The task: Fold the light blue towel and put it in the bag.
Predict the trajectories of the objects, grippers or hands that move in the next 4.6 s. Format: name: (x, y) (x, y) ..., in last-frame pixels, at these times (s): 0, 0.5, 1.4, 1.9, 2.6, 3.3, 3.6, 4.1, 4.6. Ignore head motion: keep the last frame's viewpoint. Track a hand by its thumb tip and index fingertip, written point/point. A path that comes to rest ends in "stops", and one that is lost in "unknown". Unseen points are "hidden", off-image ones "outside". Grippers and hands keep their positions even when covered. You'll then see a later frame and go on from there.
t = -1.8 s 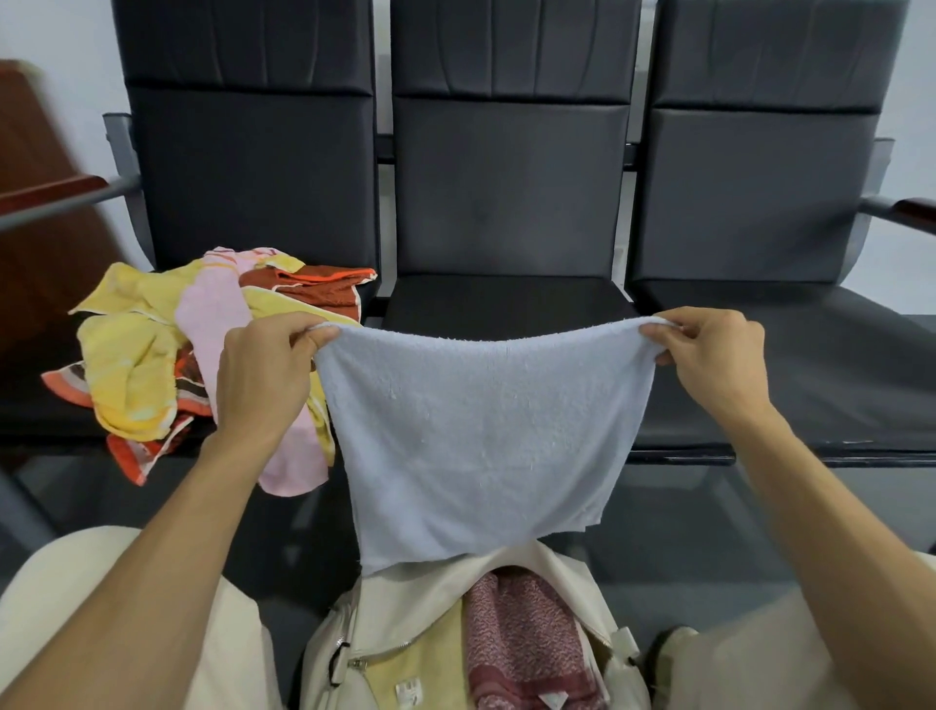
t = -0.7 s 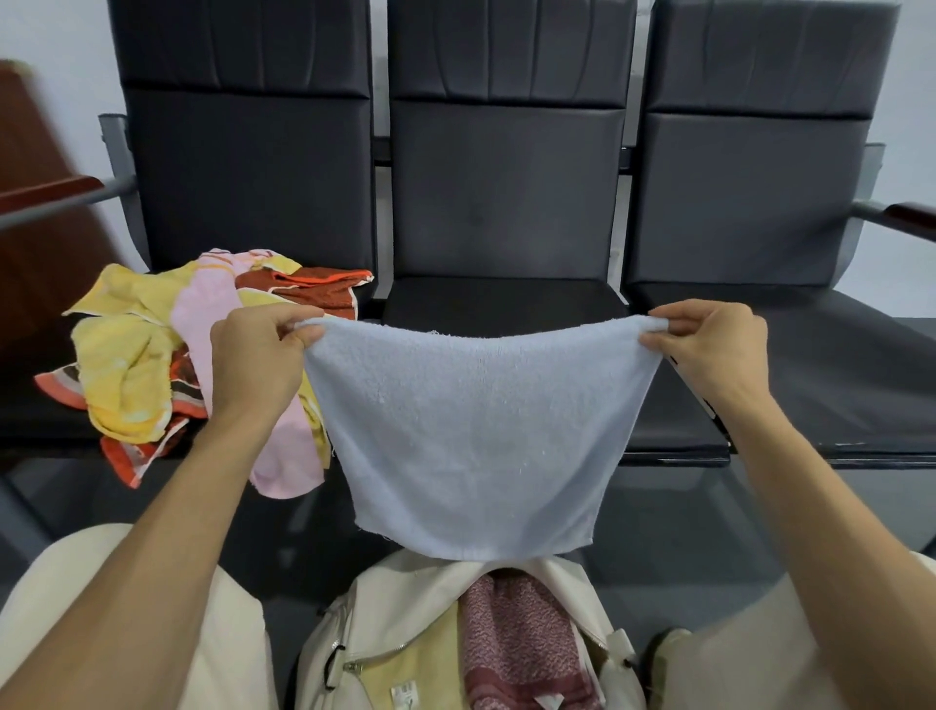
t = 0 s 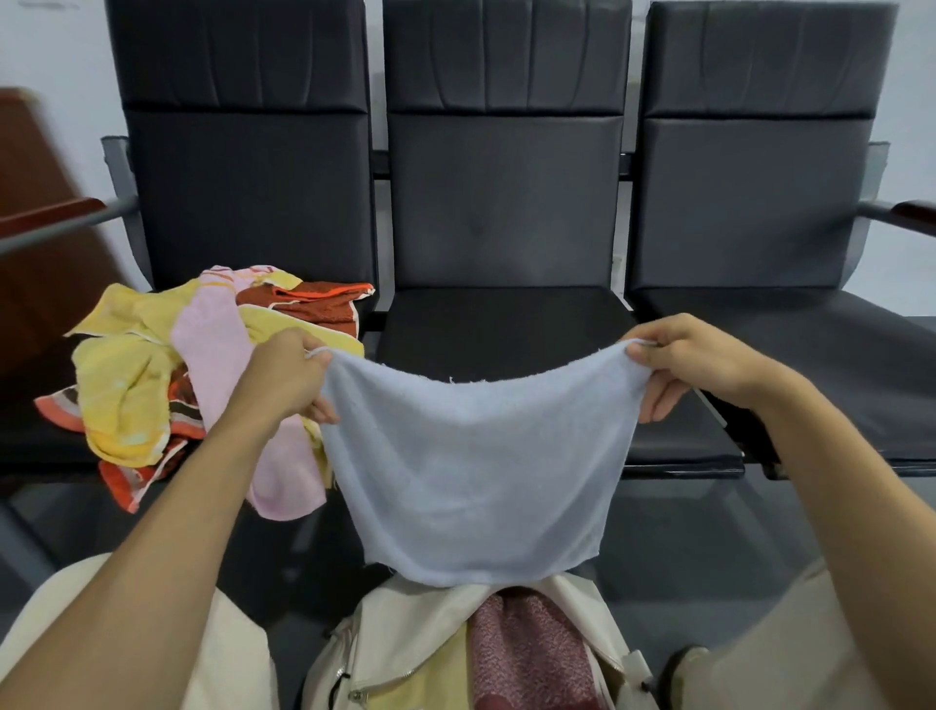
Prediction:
light blue towel: (480, 468) (501, 436) (486, 390) (495, 388) (489, 394) (481, 406) (499, 409) (565, 421) (562, 432)
left hand: (324, 346)/(328, 349) (389, 432)/(394, 428) (396, 386)/(405, 378) (373, 365)/(385, 361) (388, 404)/(366, 409) (376, 358)/(371, 365) (414, 336)/(425, 332) (563, 368)/(583, 369) (582, 403)/(586, 387)
right hand: (630, 347)/(612, 364) (608, 420)/(583, 425) (567, 376)/(553, 378) (627, 359)/(608, 363) (602, 387)/(603, 371) (568, 382)/(574, 398) (604, 406)/(590, 412) (610, 423)/(596, 422) (617, 402)/(597, 416)

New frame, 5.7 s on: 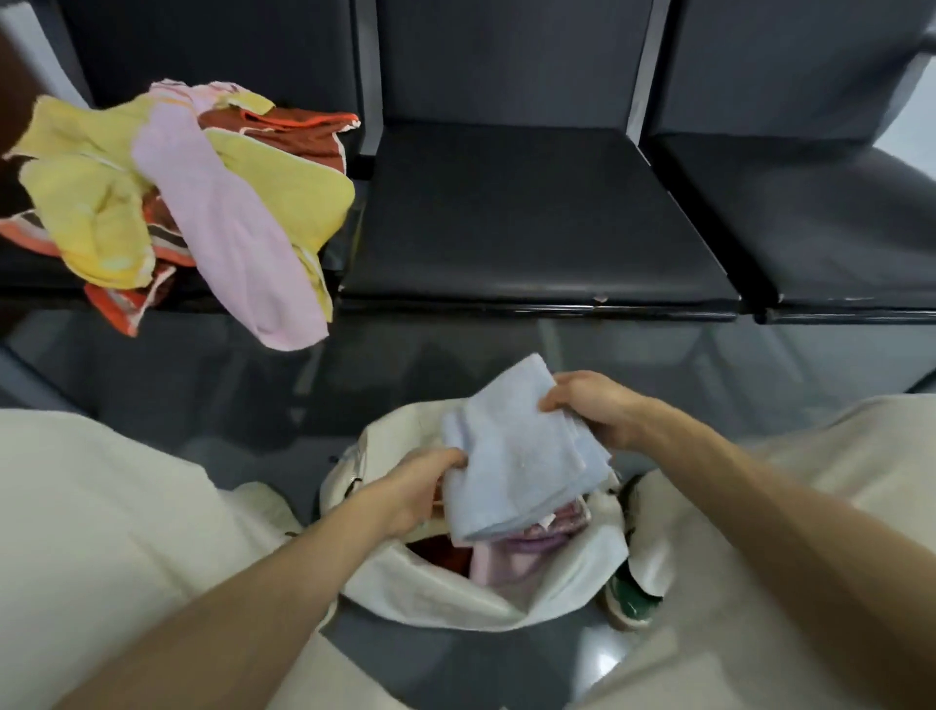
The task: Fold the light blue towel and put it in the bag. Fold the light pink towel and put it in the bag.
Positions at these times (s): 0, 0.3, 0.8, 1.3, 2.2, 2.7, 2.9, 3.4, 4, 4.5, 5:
light blue towel: (521, 454) (534, 514) (535, 513) (532, 512) (528, 504) (523, 512) (523, 515) (514, 526) (522, 491) stops
left hand: (469, 464)/(480, 464) (496, 506)/(491, 481) (538, 586)/(574, 550) (512, 568)/(523, 569) (518, 545)/(536, 550) (465, 573)/(505, 547) (462, 577)/(508, 561) (441, 552)/(469, 573) (374, 384)/(402, 392) (222, 263)/(246, 248) (167, 237)/(192, 229)
right hand: (545, 409)/(531, 410) (580, 485)/(572, 484) (612, 528)/(596, 527) (607, 545)/(600, 550) (578, 534)/(591, 534) (586, 569)/(572, 569) (567, 572)/(561, 570) (526, 497)/(488, 481) (481, 449)/(457, 459) (346, 265)/(329, 248) (245, 254)/(276, 246)

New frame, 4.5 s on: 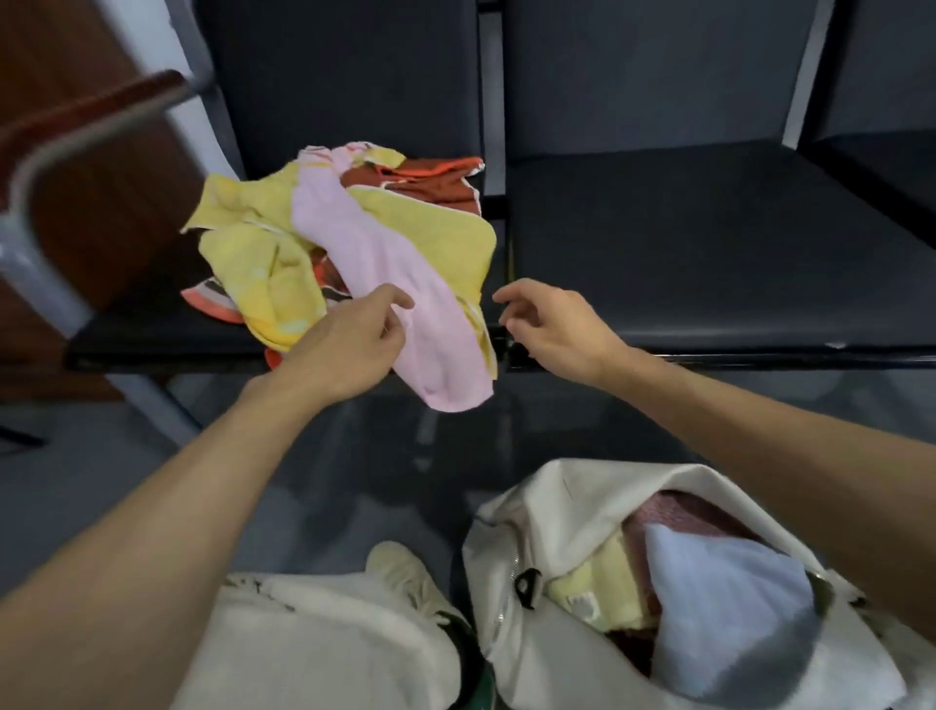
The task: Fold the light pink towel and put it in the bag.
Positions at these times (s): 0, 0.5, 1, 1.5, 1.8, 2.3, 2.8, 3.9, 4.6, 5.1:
light pink towel: (383, 271) (381, 274) (394, 255) (568, 196) (623, 237) (681, 301) (658, 296) (619, 305) (590, 315) (686, 318)
left hand: (396, 321)/(414, 302) (340, 296)/(360, 285) (344, 226)/(358, 227) (529, 185)/(510, 209) (608, 238)/(577, 235) (674, 321)/(670, 303) (643, 278)/(656, 259) (621, 247)/(639, 251) (611, 235)/(598, 240) (607, 237)/(610, 223)
right hand: (518, 315)/(495, 296) (405, 307)/(431, 296) (447, 220)/(446, 235) (769, 90)/(715, 122) (755, 179)/(777, 208) (780, 311)/(789, 318) (713, 271)/(706, 280) (665, 320)/(664, 320) (629, 302)/(633, 318) (866, 194)/(851, 214)

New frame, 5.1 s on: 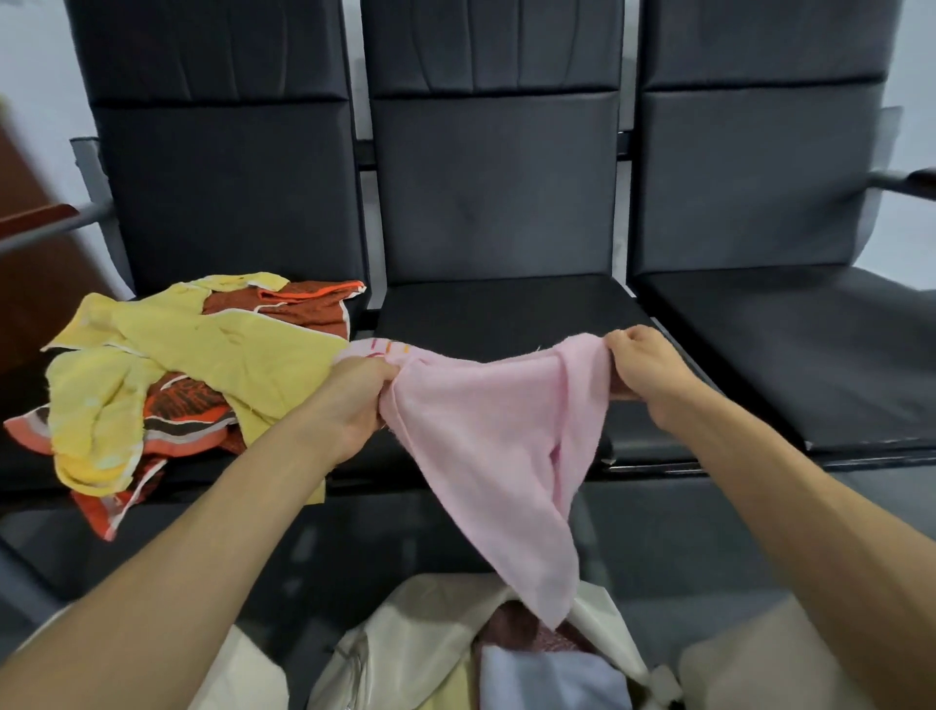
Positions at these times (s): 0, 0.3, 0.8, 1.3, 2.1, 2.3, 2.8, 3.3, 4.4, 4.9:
light pink towel: (497, 439) (519, 456) (513, 491) (497, 486) (505, 456) (512, 455) (501, 449) (483, 437) (473, 451) (463, 448)
left hand: (405, 376)/(414, 363) (433, 363)/(410, 370) (424, 421)/(398, 445) (400, 364)/(402, 374) (375, 321)/(384, 340) (388, 422)/(382, 394) (337, 367)/(342, 368) (302, 307)/(309, 306) (308, 359)/(318, 350) (320, 335)/(334, 337)
right hand: (610, 340)/(600, 355) (606, 350)/(608, 359) (587, 435)/(582, 424) (564, 437)/(586, 434) (664, 340)/(655, 339) (666, 342)/(655, 325) (666, 347)/(649, 329) (643, 324)/(640, 308) (630, 344)/(631, 321) (589, 331)/(603, 342)

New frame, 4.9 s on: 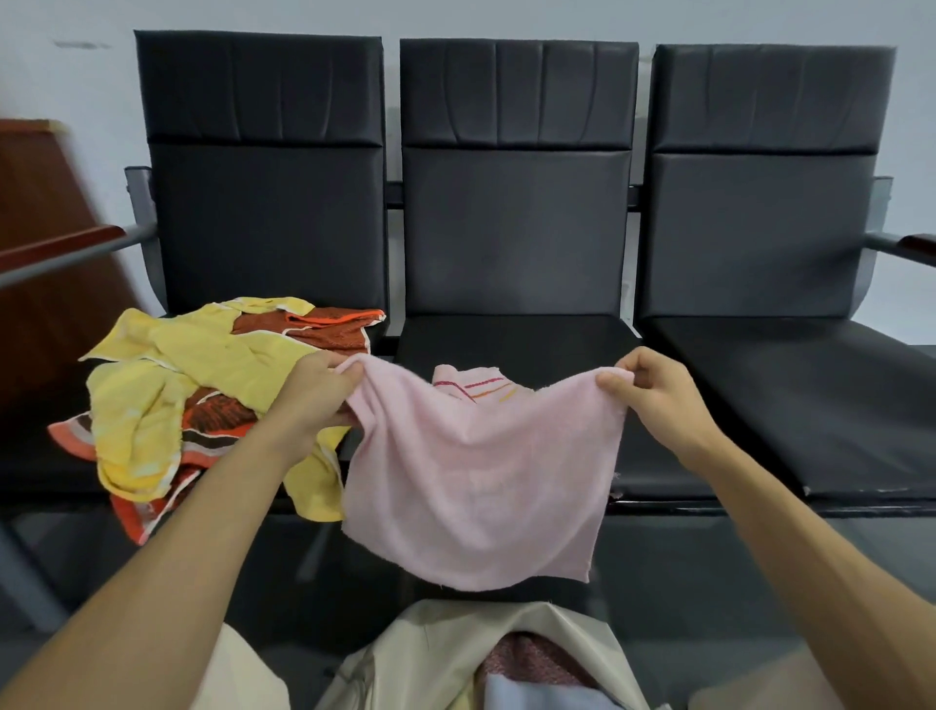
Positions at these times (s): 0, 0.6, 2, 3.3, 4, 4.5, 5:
light pink towel: (480, 476) (519, 522) (517, 477) (502, 465) (511, 464) (507, 430) (522, 382)
left hand: (355, 364)/(366, 366) (360, 343)/(372, 341) (375, 344)/(384, 356) (345, 335)/(348, 339) (405, 452)/(413, 444) (393, 365)/(396, 368) (337, 289)/(356, 296)
right hand: (600, 374)/(613, 385) (663, 326)/(664, 340) (677, 336)/(668, 334) (669, 333)/(650, 344) (608, 461)/(599, 454) (609, 388)/(601, 395) (738, 289)/(715, 289)

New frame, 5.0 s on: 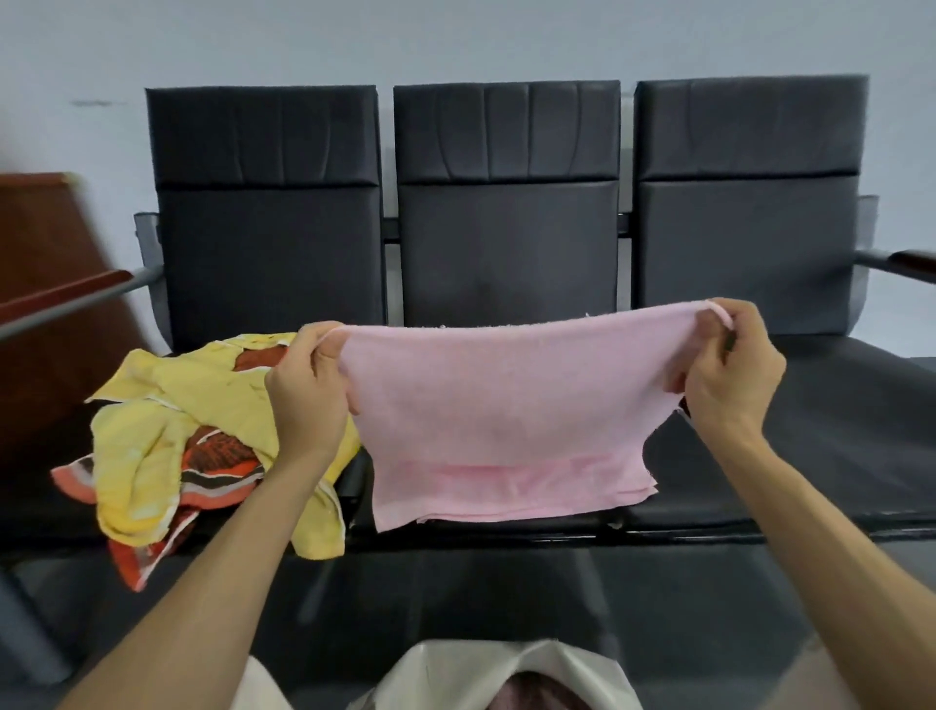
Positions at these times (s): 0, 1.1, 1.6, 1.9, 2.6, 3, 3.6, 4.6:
light pink towel: (512, 413) (525, 483) (497, 444) (502, 484) (505, 451) (504, 457) (499, 462) (515, 485)
left hand: (329, 327)/(348, 333) (358, 364)/(368, 375) (377, 361)/(383, 373) (395, 465)/(397, 476) (389, 420)/(401, 419) (381, 470)/(390, 478) (396, 472)/(376, 474) (496, 403)/(503, 406)
right hand: (720, 315)/(697, 316) (688, 339)/(670, 353) (644, 349)/(633, 364) (610, 451)/(616, 468) (634, 411)/(616, 400) (655, 436)/(637, 437) (629, 465)/(633, 460) (560, 474)/(564, 481)

